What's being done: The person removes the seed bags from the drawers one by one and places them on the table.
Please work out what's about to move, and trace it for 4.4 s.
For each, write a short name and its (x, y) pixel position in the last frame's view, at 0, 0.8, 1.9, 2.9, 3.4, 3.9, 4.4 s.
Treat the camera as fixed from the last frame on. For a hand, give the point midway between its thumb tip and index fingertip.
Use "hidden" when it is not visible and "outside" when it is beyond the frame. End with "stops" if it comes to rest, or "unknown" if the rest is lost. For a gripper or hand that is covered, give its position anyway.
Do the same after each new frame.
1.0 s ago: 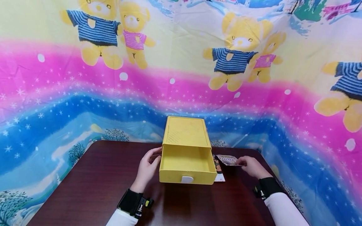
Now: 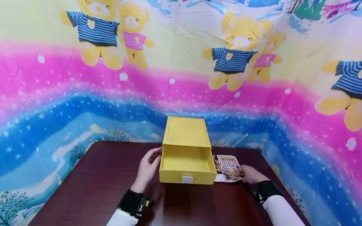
seed bag with striped awning picture: (230, 168) (231, 169) (241, 169) stops
left hand: (161, 152) (161, 152) (160, 157) (159, 161) (160, 162) (161, 160) (160, 156)
right hand: (241, 180) (237, 176) (218, 152) (211, 162) (211, 161) (211, 160) (211, 157)

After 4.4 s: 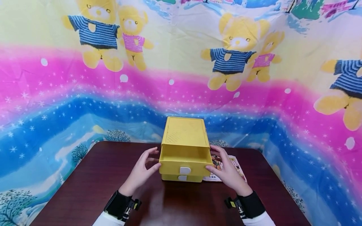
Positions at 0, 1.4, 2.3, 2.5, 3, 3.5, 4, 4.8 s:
yellow drawer with white handle: (186, 162) (185, 156) (185, 154) stops
left hand: (159, 156) (160, 148) (161, 146) stops
right hand: (209, 157) (207, 148) (205, 145) (205, 144) (206, 144) (205, 145) (202, 152) (183, 170)

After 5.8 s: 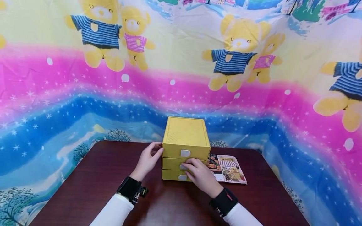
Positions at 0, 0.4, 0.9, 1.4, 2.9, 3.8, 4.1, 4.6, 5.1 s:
yellow drawer with white handle: (180, 166) (181, 167) (181, 168) (182, 171) (183, 178) (184, 182) stops
right hand: (183, 169) (183, 172) (183, 174) (183, 179) (183, 188) (183, 192) stops

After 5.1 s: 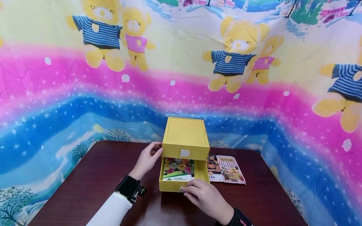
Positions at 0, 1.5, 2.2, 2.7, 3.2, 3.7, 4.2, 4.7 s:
right hand: (183, 194) (188, 179) (187, 180) (184, 180) (184, 181) (184, 181) (184, 179) (185, 175)

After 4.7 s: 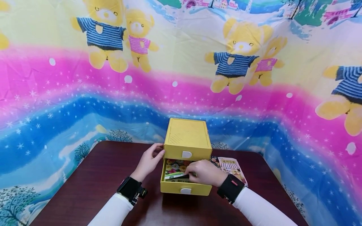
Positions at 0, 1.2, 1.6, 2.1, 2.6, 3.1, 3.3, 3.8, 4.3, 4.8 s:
seed bag with colorful flowers: (178, 169) (179, 164) (182, 162) (189, 158) (206, 151) (225, 147) (230, 147) (238, 147) (243, 147) (249, 151)
right hand: (187, 177) (190, 168) (193, 162) (205, 155) (225, 146) (246, 143) (253, 141) (261, 142) (263, 146) (266, 153)

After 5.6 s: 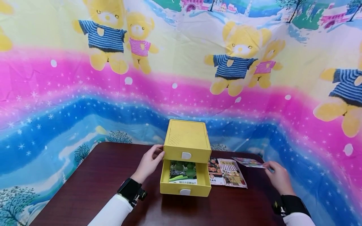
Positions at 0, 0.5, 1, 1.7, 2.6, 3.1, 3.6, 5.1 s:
seed bag with colorful flowers: (249, 163) (253, 167) (254, 170) stops
right hand: (265, 169) (269, 173) (269, 178) (267, 186) (265, 187) (266, 187) (259, 175) (218, 160)

